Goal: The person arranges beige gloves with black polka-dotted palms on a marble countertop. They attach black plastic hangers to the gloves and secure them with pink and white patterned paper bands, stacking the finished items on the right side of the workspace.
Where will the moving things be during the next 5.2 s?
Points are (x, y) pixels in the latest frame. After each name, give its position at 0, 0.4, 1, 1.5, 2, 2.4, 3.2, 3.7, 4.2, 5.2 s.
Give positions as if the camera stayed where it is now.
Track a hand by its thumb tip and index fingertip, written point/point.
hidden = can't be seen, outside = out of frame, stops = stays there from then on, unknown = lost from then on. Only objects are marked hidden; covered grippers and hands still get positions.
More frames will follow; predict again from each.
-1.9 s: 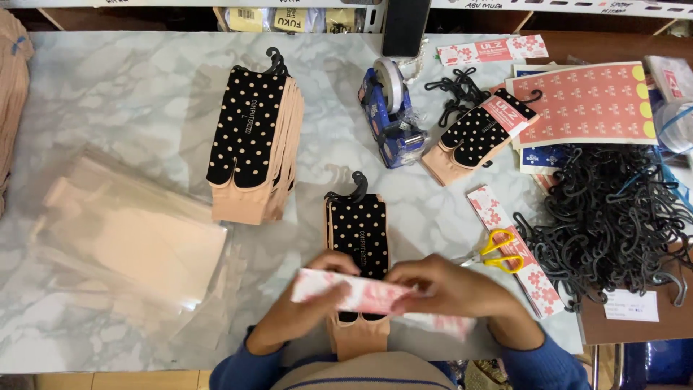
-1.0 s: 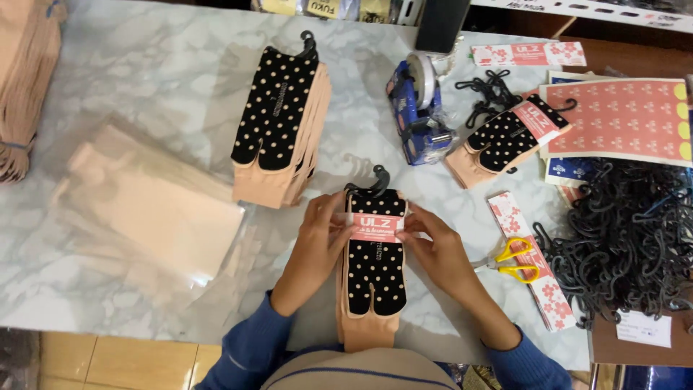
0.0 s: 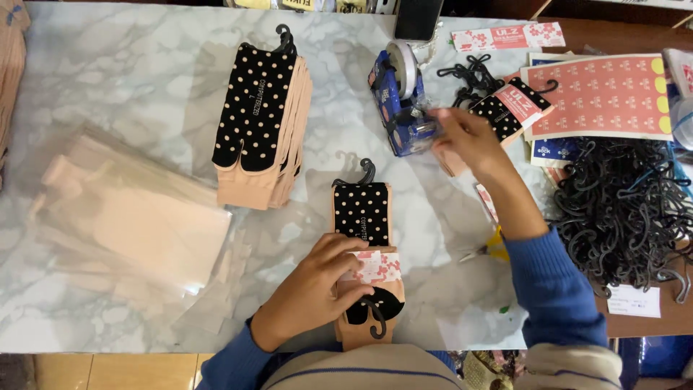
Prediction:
beige sock pair with black polka-dot sole: (370, 292) (371, 287) (375, 289) (434, 255) (526, 129) stops
beige sock pair with black polka-dot sole: (362, 211) (362, 211) (362, 211) (362, 211) (362, 211) (362, 211) (362, 211) (362, 211) (363, 259) (364, 283)
pink and white paper band: (374, 266) (375, 266) (375, 270) (435, 231) (554, 109) stops
pink and white paper band: hidden hidden hidden hidden hidden (477, 242) (460, 243) (363, 209) (362, 213) (368, 254)
stack of pink and white paper bands: (488, 206) (488, 206) (488, 206) (488, 206) (513, 230) (488, 246) stops
left hand: (369, 286)/(358, 277) (373, 282)/(361, 274) (376, 283)/(362, 278) (309, 243)/(324, 232) (339, 251)/(341, 237) (358, 270)/(358, 250) (368, 275)/(360, 229) (310, 211)/(306, 200) (341, 215)/(333, 206) (336, 264)/(360, 259)
right hand: (439, 116)/(429, 115) (429, 145)/(428, 141) (386, 264)/(400, 240) (482, 235)/(476, 221) (493, 223)/(500, 206) (457, 231)/(454, 218) (448, 235)/(444, 233) (415, 226)/(410, 205) (391, 222)/(392, 212) (423, 222)/(412, 209)

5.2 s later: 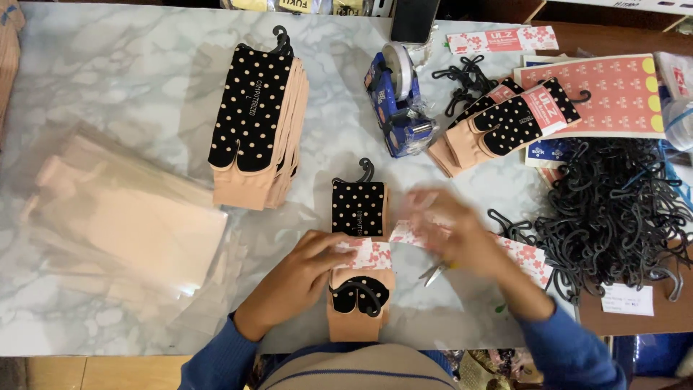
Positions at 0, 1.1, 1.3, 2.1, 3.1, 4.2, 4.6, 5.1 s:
beige sock pair with black polka-dot sole: (360, 284) (360, 285) (360, 285) (516, 113) stops
beige sock pair with black polka-dot sole: (358, 208) (358, 208) (358, 208) (358, 208) (358, 208) (365, 276) stops
pink and white paper band: (364, 255) (362, 257) (363, 256) (557, 117) stops
pink and white paper band: hidden hidden hidden (449, 242) (360, 209) (367, 247) (369, 252) (369, 252)
left hand: (332, 264)/(355, 260) (357, 269)/(344, 268) (355, 269)/(345, 260) (331, 233)/(328, 221) (319, 212)/(326, 208) (331, 258)/(362, 252) (363, 266)/(354, 259) (363, 266)/(353, 259)
right hand: (418, 222)/(407, 209) (370, 254)/(377, 238) (393, 257)/(395, 225) (447, 242)/(455, 211) (400, 218)/(391, 208) (405, 249)/(386, 248) (417, 115)/(415, 116) (403, 192)/(397, 192)

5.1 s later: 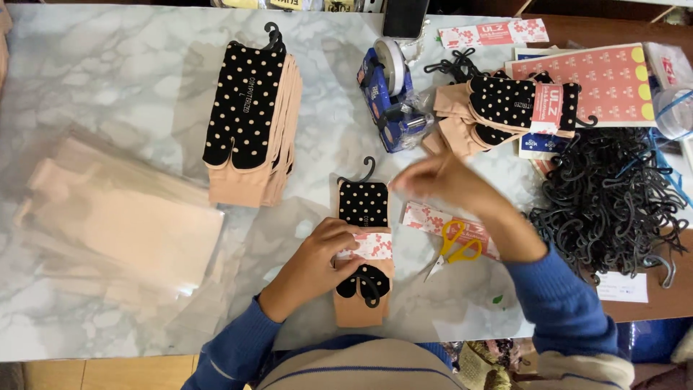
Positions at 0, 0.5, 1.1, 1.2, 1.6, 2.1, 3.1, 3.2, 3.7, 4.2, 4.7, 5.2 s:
beige sock pair with black polka-dot sole: (363, 273) (363, 265) (506, 115) (496, 112) (496, 112) (496, 112) (485, 114) (486, 112) (523, 104) (547, 169) (539, 140) (539, 140)
pink and white paper band: (368, 246) (364, 239) (539, 103) (528, 94) (528, 94) (528, 94) (516, 92) (514, 94) (565, 86) (600, 138) (579, 125) (579, 125)
pink and white paper band: hidden hidden hidden hidden (472, 238) (418, 266) (419, 265) (418, 262) (414, 259) (403, 259) (401, 249) (381, 242)
stack of pink and white paper bands: (466, 232) (466, 232) (466, 232) (477, 235) (480, 242) (475, 237) stops
left hand: (362, 260)/(353, 254) (352, 243)/(347, 227) (351, 229)/(356, 219) (368, 240)/(372, 230) (392, 286)/(404, 267) (409, 271)/(412, 241) (405, 254)/(413, 245) (405, 251)/(413, 239) (400, 248)/(403, 245) (394, 253)/(399, 251) (385, 236)/(383, 233) (378, 247)/(381, 227)
right hand: (400, 186)/(395, 186) (399, 254)/(384, 229) (496, 224)/(501, 194) (475, 233)/(467, 213) (470, 237)/(462, 222) (442, 258)/(431, 242) (519, 109)/(546, 97) (519, 108)/(553, 94) (569, 103)/(619, 83) (615, 156)/(665, 103) (477, 221)/(481, 201) (391, 251)/(393, 232)

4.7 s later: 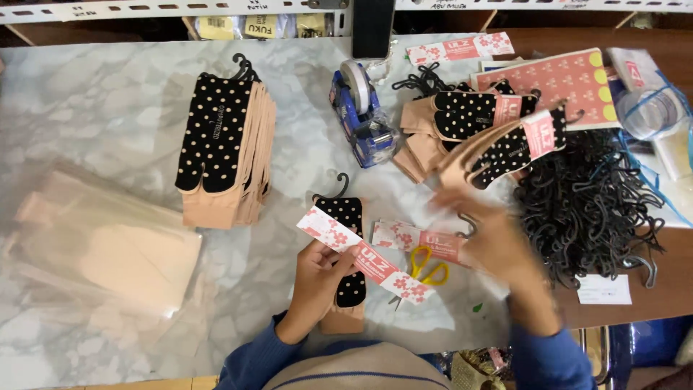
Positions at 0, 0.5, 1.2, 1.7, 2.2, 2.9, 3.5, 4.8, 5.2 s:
beige sock pair with black polka-dot sole: (342, 263) (342, 263) (342, 263) (342, 263) (342, 263) (342, 263) (335, 255) (338, 284) (339, 284)
pink and white paper band: (371, 261) (350, 256) (353, 269) (352, 270) (340, 269) (348, 221) (342, 222) (348, 264) (348, 263)
pink and white paper band: hidden hidden hidden (374, 269) (422, 219) (424, 205) stops
left hand: (355, 250)/(354, 246) (348, 261)/(351, 240) (353, 274)/(353, 246) (360, 294)/(356, 253) (341, 276)/(345, 251) (299, 222)/(293, 208) (322, 224)/(311, 213) (342, 277)/(329, 270) (341, 277)/(328, 265)
right hand: (439, 230)/(442, 211) (357, 264)/(357, 245) (353, 292)/(357, 252) (363, 300)/(360, 267) (447, 251)/(439, 248) (390, 228)/(387, 199) (361, 224)/(370, 214) (382, 127)/(380, 129) (384, 156)/(387, 152)

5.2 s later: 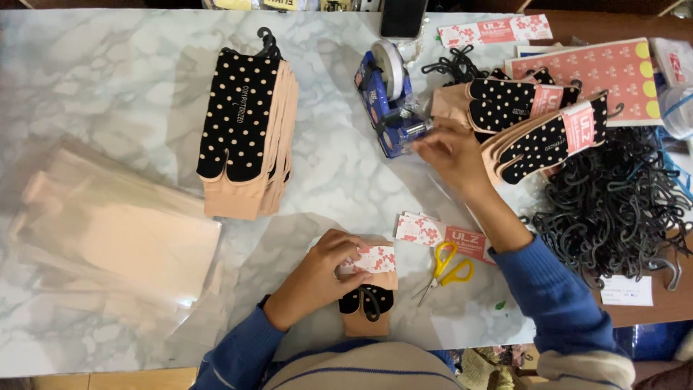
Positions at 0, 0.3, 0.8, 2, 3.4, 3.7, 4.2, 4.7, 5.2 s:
beige sock pair with black polka-dot sole: (368, 284) (369, 284) (367, 285) (522, 49) stops
beige sock pair with black polka-dot sole: (238, 130) (238, 130) (238, 130) (358, 252) (361, 251) (363, 254) (365, 288) stops
stack of beige polka-dot socks: (248, 134) (248, 134) (248, 134) (361, 259) stops
pink and white paper band: (371, 259) (372, 259) (368, 255) (571, 63) stops
pink and white paper band: (508, 224) (508, 224) (508, 224) (535, 214) (360, 203) (364, 221) (364, 260) (371, 262) (373, 262)
left hand: (369, 275)/(356, 263) (369, 274)/(357, 262) (362, 269)/(357, 244) (365, 268)/(308, 204) (333, 210)/(324, 187) (329, 226)/(334, 212) (328, 271)/(352, 263) (367, 279)/(352, 274) (368, 280)/(346, 282)
right hand: (415, 148)/(419, 143) (407, 206)/(392, 204) (400, 267)/(386, 239) (511, 219)/(492, 218) (387, 214)/(394, 184) (396, 226)/(398, 207) (405, 269)/(381, 260) (416, 114)/(412, 119) (434, 145)/(431, 153)

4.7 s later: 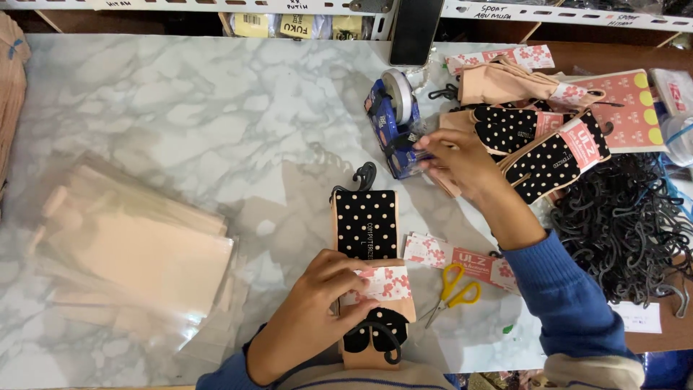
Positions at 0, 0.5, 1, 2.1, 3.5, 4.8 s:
beige sock pair with black polka-dot sole: (377, 309) (377, 309) (379, 312) (516, 125) stops
beige sock pair with black polka-dot sole: (366, 224) (366, 224) (366, 224) (366, 224) (366, 224) (385, 318)
pink and white paper band: (380, 284) (381, 284) (382, 287) (551, 112) stops
pink and white paper band: hidden hidden (452, 263) (460, 262) (366, 227) (375, 281)
left hand: (376, 300)/(362, 296) (378, 302)/(356, 303) (382, 306)/(361, 307) (320, 265)/(326, 248) (320, 228)/(325, 224) (347, 290)/(362, 286)
right hand: (422, 140)/(419, 144) (440, 169)/(437, 176) (403, 282)/(414, 251) (462, 267)/(458, 251) (404, 235)/(394, 220) (449, 192)/(442, 179)

